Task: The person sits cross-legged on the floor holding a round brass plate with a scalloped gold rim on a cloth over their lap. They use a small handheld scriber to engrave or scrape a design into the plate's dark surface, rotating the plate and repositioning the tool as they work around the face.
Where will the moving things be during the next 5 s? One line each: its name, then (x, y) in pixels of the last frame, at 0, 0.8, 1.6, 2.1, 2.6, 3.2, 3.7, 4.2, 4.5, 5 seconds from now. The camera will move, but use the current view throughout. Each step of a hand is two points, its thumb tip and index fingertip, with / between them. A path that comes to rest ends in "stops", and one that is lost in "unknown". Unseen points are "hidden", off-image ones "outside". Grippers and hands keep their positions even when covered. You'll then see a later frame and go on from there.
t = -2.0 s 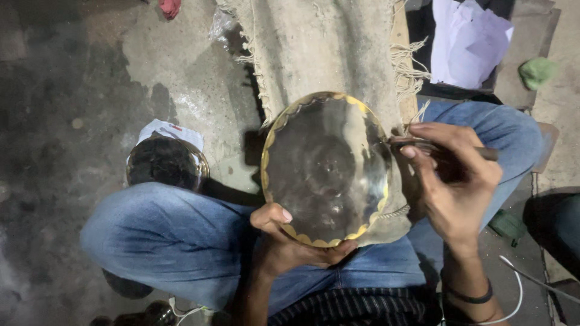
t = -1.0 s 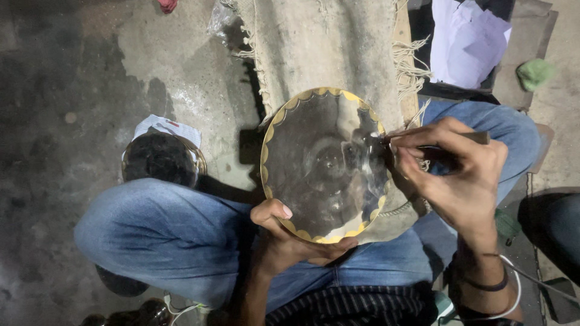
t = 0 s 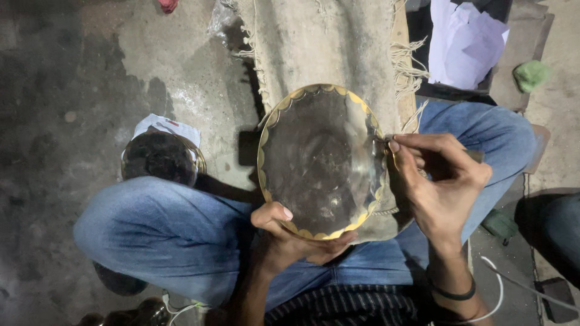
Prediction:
round dark brass plate with scalloped gold rim: (323, 162) (322, 168) (325, 164) (326, 165) (326, 164) (326, 163) (327, 178) (322, 166) (330, 172) (331, 173)
slim handheld metal scriber: (431, 148) (433, 142) (437, 143) (432, 139) (431, 136) (433, 132) (428, 143) (433, 139) (430, 134) (427, 130)
left hand: (350, 237)/(309, 212) (333, 234)/(299, 192) (343, 247)/(273, 192) (348, 250)/(285, 197) (343, 250)/(283, 199) (349, 248)/(284, 195) (305, 242)/(263, 163) (325, 240)/(273, 181) (335, 250)/(280, 189) (340, 252)/(284, 191)
right hand: (398, 145)/(402, 135) (397, 161)/(398, 145) (403, 138)/(411, 134) (399, 135)/(406, 123) (401, 139)/(400, 132) (403, 149)/(403, 137) (397, 146)/(399, 139) (401, 138)/(406, 134) (396, 135)/(401, 132) (395, 127)/(398, 124)

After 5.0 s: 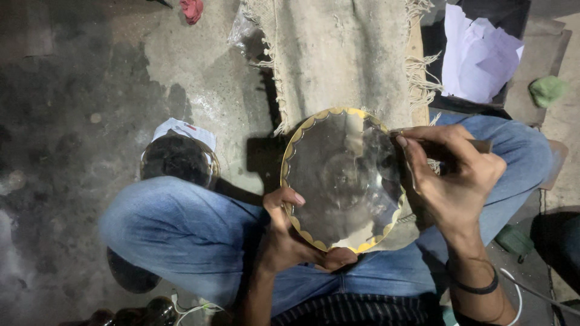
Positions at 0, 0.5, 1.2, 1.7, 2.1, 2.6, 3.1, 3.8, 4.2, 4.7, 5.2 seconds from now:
round dark brass plate with scalloped gold rim: (343, 180) (344, 179) (339, 179) (341, 180) (341, 180) (334, 174) (337, 175) (336, 175) (323, 172) (328, 173) (331, 172)
slim handheld metal scriber: (440, 141) (441, 139) (446, 153) (444, 152) (448, 151) (447, 157) (443, 155) (446, 150) (438, 161) stops
left hand: (350, 259)/(296, 196) (349, 258)/(297, 199) (343, 254)/(290, 203) (346, 262)/(292, 205) (348, 262)/(294, 206) (347, 256)/(294, 210) (355, 258)/(308, 220) (347, 254)/(303, 221) (331, 236)/(324, 224) (336, 235)/(352, 232) (356, 247)/(322, 228)
right hand: (408, 137)/(411, 134) (410, 145)/(408, 133) (416, 153)/(422, 141) (413, 148)/(415, 140) (413, 160)/(412, 147) (419, 154)/(422, 145) (411, 150)/(414, 142) (415, 159)/(414, 147) (407, 152)/(411, 148) (404, 149)/(407, 142) (403, 161)/(405, 152)

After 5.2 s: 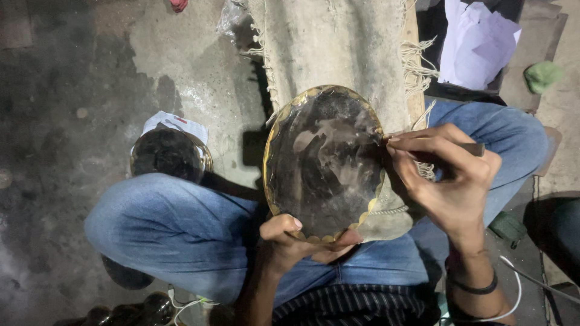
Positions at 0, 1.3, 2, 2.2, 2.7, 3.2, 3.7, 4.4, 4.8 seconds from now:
slim handheld metal scriber: (433, 146) (441, 163) (445, 154) (441, 147) (440, 147) (441, 147) (449, 144) (440, 146) (440, 142)
left hand: (352, 238)/(318, 221) (358, 237)/(364, 230) (314, 230)/(261, 174) (342, 243)/(296, 205) (358, 245)/(307, 218) (357, 243)/(315, 218) (350, 239)/(301, 217) (356, 239)/(311, 215) (355, 240)/(292, 206)
right hand: (399, 151)/(400, 141) (408, 161)/(409, 155) (410, 156)/(411, 146) (412, 152)/(416, 141) (412, 142)/(416, 137) (406, 146)/(409, 142) (411, 148)/(415, 133) (402, 147)/(410, 134) (402, 144)/(405, 135)

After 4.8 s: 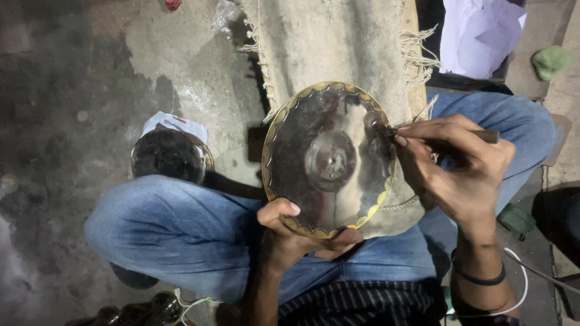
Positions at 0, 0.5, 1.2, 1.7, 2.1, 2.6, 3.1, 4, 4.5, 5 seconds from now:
round dark brass plate with scalloped gold rim: (329, 160) (330, 159) (323, 158) (324, 158) (323, 158) (323, 158) (325, 156) (329, 153) (330, 172) (332, 159)
slim handheld metal scriber: (443, 135) (444, 133) (437, 146) (438, 144) (440, 140) (441, 161) (437, 160) (440, 158) (446, 147) (453, 140)
left hand: (358, 236)/(293, 204) (357, 234)/(297, 204) (354, 233)/(295, 209) (349, 220)/(329, 212) (359, 231)/(298, 205) (359, 230)/(299, 210) (363, 229)/(301, 209) (370, 223)/(302, 203) (291, 229)/(252, 157) (343, 243)/(290, 190)
right hand: (404, 138)/(407, 129) (407, 147)/(405, 134) (404, 142)/(412, 139) (403, 146)/(405, 139) (405, 152)/(405, 139) (410, 158)/(418, 150) (404, 150)/(412, 144) (403, 163)/(407, 154) (407, 153)/(413, 147) (422, 131)/(429, 127)

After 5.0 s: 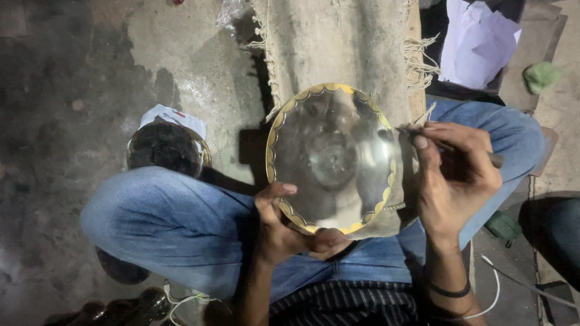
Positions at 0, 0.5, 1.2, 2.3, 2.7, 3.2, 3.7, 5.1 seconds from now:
slim handheld metal scriber: (449, 145) (440, 134) (441, 123) (444, 148) (447, 143) (441, 156) (443, 157) (438, 168)
left hand: (338, 243)/(288, 188) (345, 249)/(292, 193) (346, 251)/(295, 194) (347, 246)/(290, 200) (346, 246)/(291, 203) (347, 238)/(289, 203) (349, 239)/(291, 206) (344, 235)/(287, 211)
right hand: (420, 136)/(427, 131) (404, 128)/(412, 127) (411, 135)/(407, 124) (416, 141)/(418, 138) (412, 153)/(413, 141) (411, 150)/(414, 148) (413, 149)/(417, 145) (408, 157)/(412, 151)

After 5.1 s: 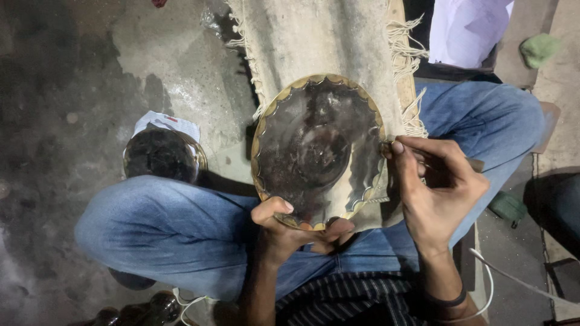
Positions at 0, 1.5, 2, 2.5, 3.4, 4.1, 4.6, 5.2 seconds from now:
round dark brass plate with scalloped gold rim: (319, 152) (317, 151) (320, 147) (320, 161) (322, 154) (319, 155) (321, 155) (299, 148)
slim handheld metal scriber: (433, 155) (428, 169) (431, 168) (444, 148) (431, 129) (433, 124) (436, 121) (461, 69)
left hand: (344, 229)/(284, 208) (348, 223)/(287, 205) (353, 217)/(290, 197) (307, 219)/(237, 166) (353, 229)/(282, 194) (354, 225)/(303, 211) (355, 230)/(287, 198) (302, 224)/(225, 174)
right hand: (402, 146)/(405, 139) (399, 157)/(403, 149) (394, 171)/(396, 162) (408, 147)/(412, 136) (400, 122)/(406, 119) (394, 129)/(396, 120) (394, 136)/(398, 125) (469, 45)/(468, 48)

